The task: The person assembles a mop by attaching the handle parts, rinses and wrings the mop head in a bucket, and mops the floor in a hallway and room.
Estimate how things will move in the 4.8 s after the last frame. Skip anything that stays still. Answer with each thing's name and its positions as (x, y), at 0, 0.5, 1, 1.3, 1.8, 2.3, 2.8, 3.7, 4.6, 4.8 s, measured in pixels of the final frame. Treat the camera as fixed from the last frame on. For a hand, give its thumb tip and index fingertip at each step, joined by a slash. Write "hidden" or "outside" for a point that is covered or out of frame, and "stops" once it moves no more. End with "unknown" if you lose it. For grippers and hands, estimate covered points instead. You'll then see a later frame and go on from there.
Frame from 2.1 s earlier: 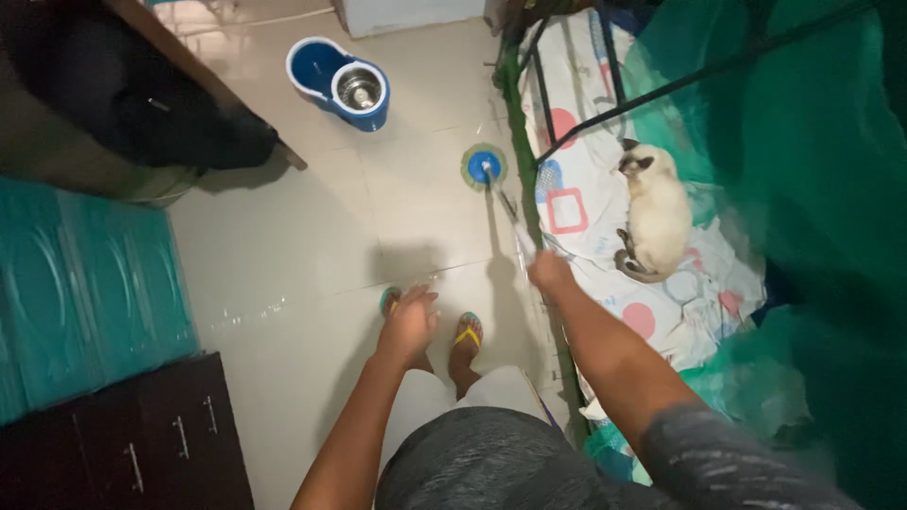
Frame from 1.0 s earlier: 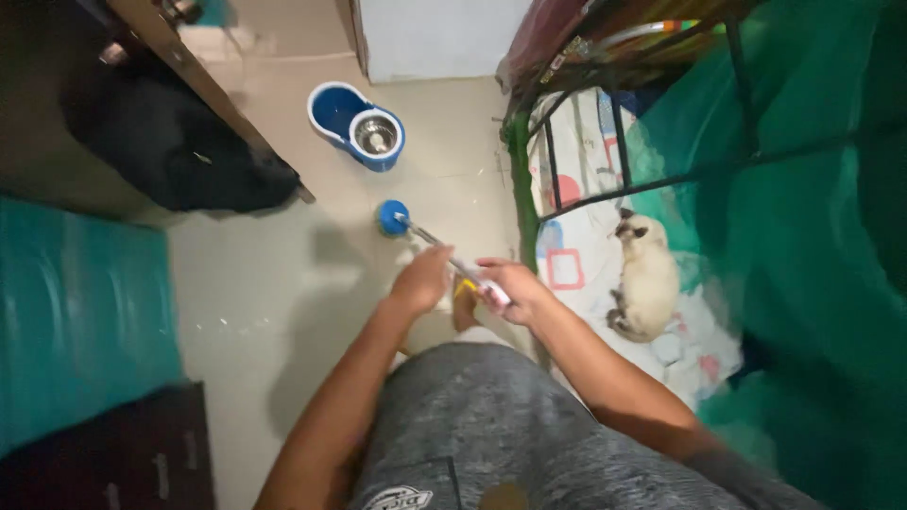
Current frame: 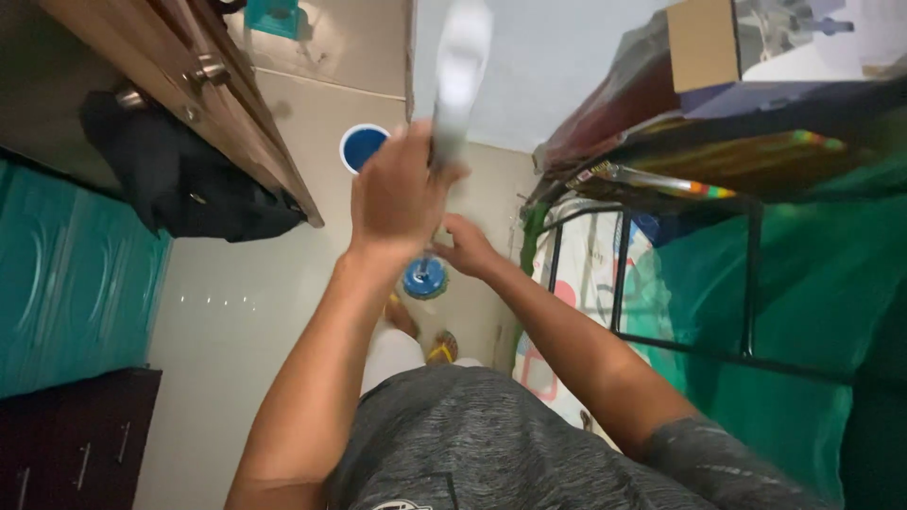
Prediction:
spin mop with metal pole and blue round head: (432, 234) (402, 107) outside outside outside (338, 4) outside (316, 70) (319, 84) (334, 89)
left hand: (461, 166)/(434, 135) (377, 157)/(378, 145) (392, 169)/(396, 140) (402, 145)/(398, 122) outside outside outside (320, 84)/(304, 77) (328, 95)/(319, 89) (354, 96)/(341, 92)
right hand: (429, 246)/(427, 220) (396, 60)/(404, 53) outside outside (339, 8)/(333, 3) (345, 66)/(336, 55) (380, 91)/(378, 85) (377, 122)/(376, 112) (361, 126)/(349, 123) (365, 136)/(345, 126)

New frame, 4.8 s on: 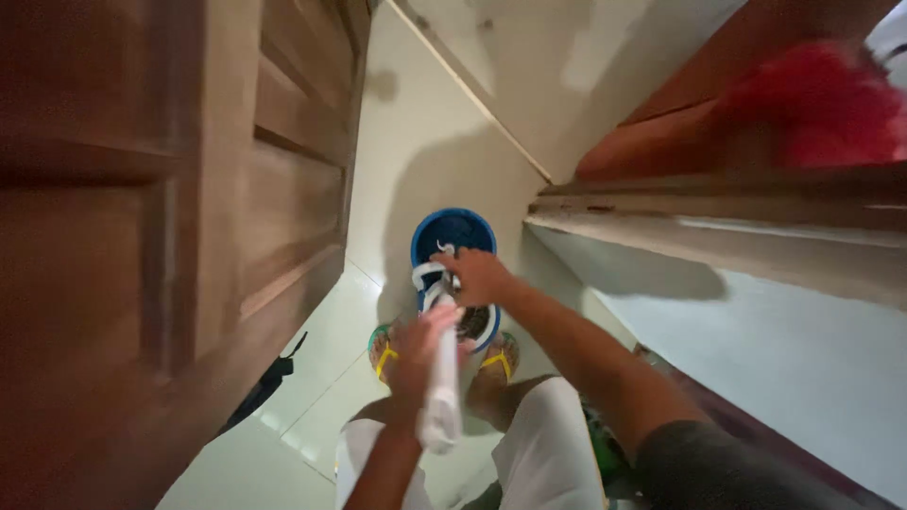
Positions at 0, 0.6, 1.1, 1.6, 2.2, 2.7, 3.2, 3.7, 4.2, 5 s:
spin mop with metal pole and blue round head: (446, 295) (460, 354) (516, 483) hidden outside outside outside outside outside outside
blue and white spin mop bucket: (455, 279) (457, 289) (477, 295) (582, 124) outside outside outside outside outside outside
left hand: (471, 340)/(454, 314) (506, 443)/(492, 392) outside/(539, 493) unknown
right hand: (452, 296)/(434, 256) (453, 329)/(444, 291) (468, 330)/(460, 282) (535, 154)/(533, 92) outside outside outside outside outside outside

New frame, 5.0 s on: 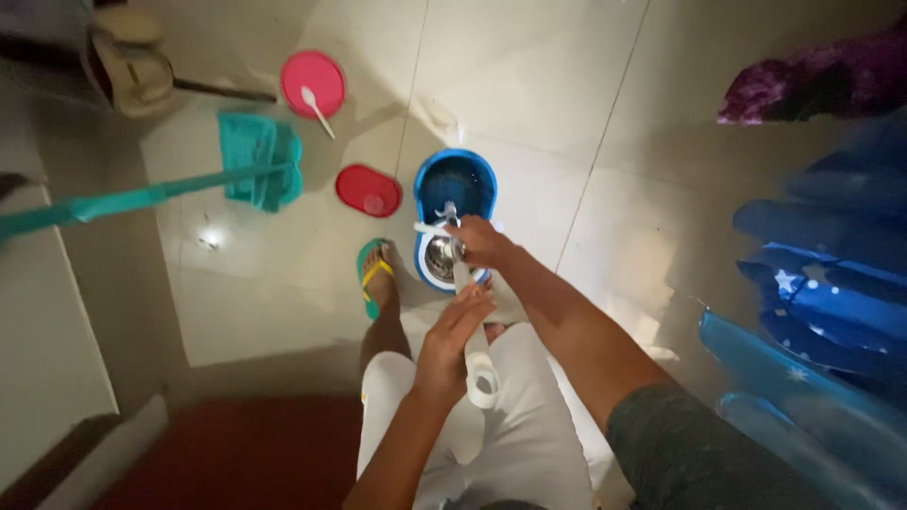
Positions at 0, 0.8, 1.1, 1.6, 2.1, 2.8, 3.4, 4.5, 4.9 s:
spin mop with metal pole and blue round head: (462, 276) (514, 378) (501, 388) (479, 368) (481, 288) (544, 404) (501, 313) (507, 377) (504, 360)
left hand: (498, 334)/(495, 303) (536, 386)/(550, 355) (514, 380)/(497, 329) (496, 498)/(484, 458) (506, 420)/(481, 384) (574, 422)/(549, 379) (534, 401)/(520, 358) (531, 416)/(508, 360) (511, 397)/(495, 347)
right hand: (464, 253)/(446, 231) outside (548, 461)/(535, 444) (528, 389)/(520, 380) (521, 291)/(518, 286) (596, 421)/(587, 403) (552, 320)/(544, 312) (528, 406)/(544, 386) (515, 359)/(518, 349)

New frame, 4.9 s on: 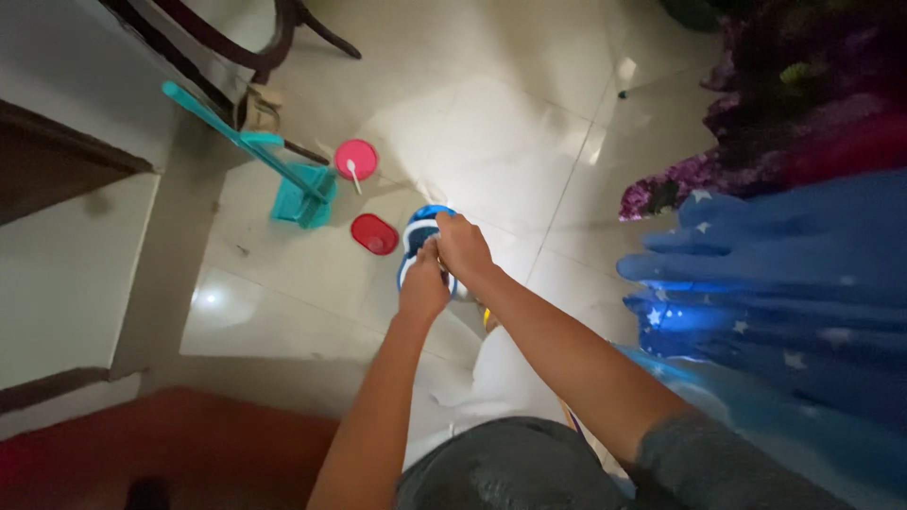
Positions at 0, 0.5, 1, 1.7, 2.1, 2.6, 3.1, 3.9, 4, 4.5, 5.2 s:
spin mop with metal pole and blue round head: (437, 241) (450, 248) (443, 246) (433, 257) (423, 255) (419, 261) (418, 277) (424, 278) (422, 283) (409, 305) (385, 312)
left hand: (438, 273)/(433, 238) (450, 287)/(441, 247) (448, 283)/(443, 242) (442, 288)/(435, 251) (421, 295)/(416, 254) (415, 282)/(414, 242) (407, 310)/(407, 269) (404, 307)/(405, 269) (401, 308)/(403, 271) (390, 326)/(391, 286) (390, 320)/(390, 279)
right hand: (441, 233)/(444, 232) (456, 248)/(462, 233) (446, 241)/(454, 232) (438, 257)/(447, 250) (436, 245)/(451, 234) (412, 246)/(432, 246) (412, 274)/(426, 270) (449, 254)/(467, 249) (450, 251)/(468, 248) (454, 262)/(474, 258) (429, 273)/(451, 272)

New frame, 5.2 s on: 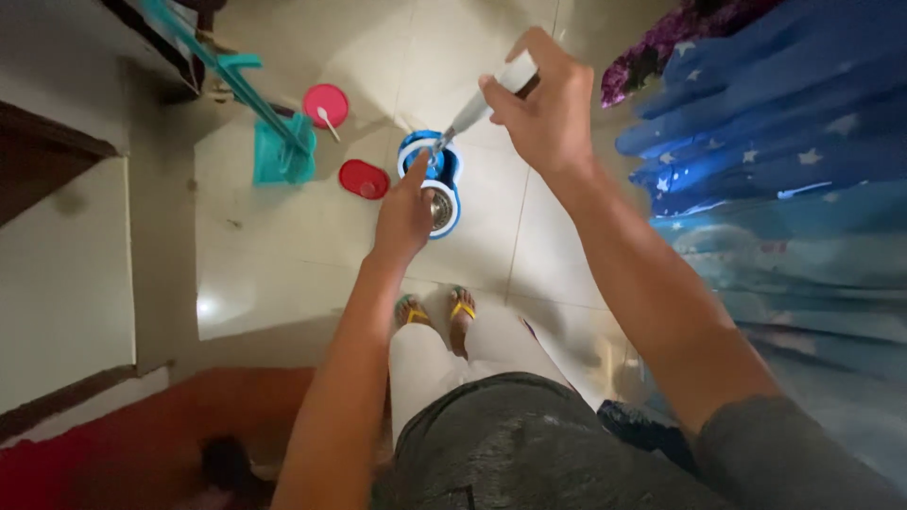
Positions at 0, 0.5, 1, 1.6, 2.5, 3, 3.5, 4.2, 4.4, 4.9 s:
spin mop with metal pole and blue round head: (448, 136) (451, 164) (462, 194) (474, 176) (464, 184) (486, 122) (514, 116) (550, 73) (582, 48) (511, 109)
left hand: (430, 194)/(423, 151) (427, 196)/(419, 151) (437, 207)/(429, 164) (482, 209)/(474, 156) (464, 211)/(459, 167) (505, 116)/(483, 93) outside (447, 199)/(453, 172) (445, 205)/(453, 176) (445, 97)/(441, 56)
right hand: (486, 79)/(509, 69) (561, 66)/(575, 70) (508, 122)/(532, 107) (494, 162)/(505, 141) (470, 191)/(473, 166) (515, 147)/(515, 109) (471, 168)/(465, 148) (574, 19)/outside outside (515, 96)/(517, 77)

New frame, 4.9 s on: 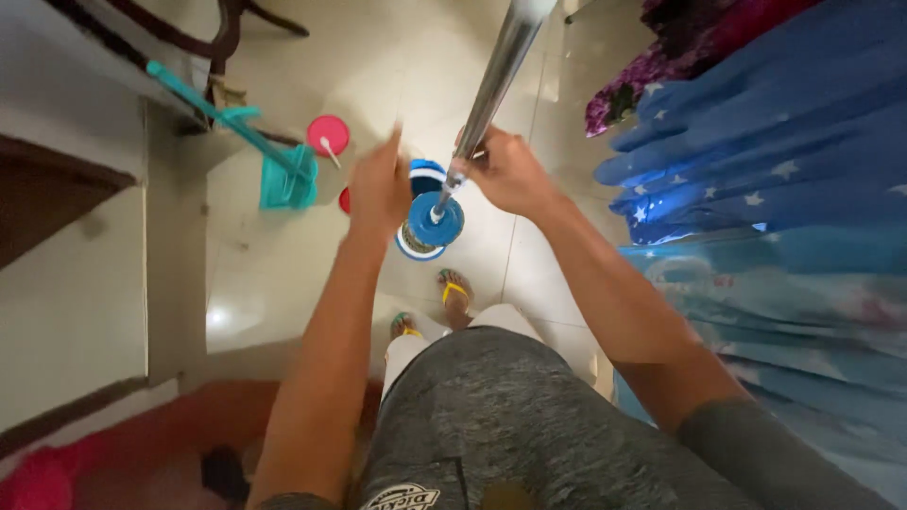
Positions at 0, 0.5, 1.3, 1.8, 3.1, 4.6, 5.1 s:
spin mop with metal pole and blue round head: (456, 173) (458, 172) (424, 203) (425, 223) (431, 226) (431, 220) (427, 232)
left hand: (402, 162)/(399, 128) (486, 163)/(460, 143) (452, 211)/(452, 202) (433, 231)/(429, 214) (430, 238)/(423, 199) (425, 233)/(433, 207) (427, 249)/(432, 219)
right hand: (458, 163)/(461, 147) (419, 214)/(420, 178) (427, 196)/(421, 181) (433, 217)/(426, 212) (442, 226)/(442, 219) (440, 214)/(437, 207) (440, 229)/(436, 222)

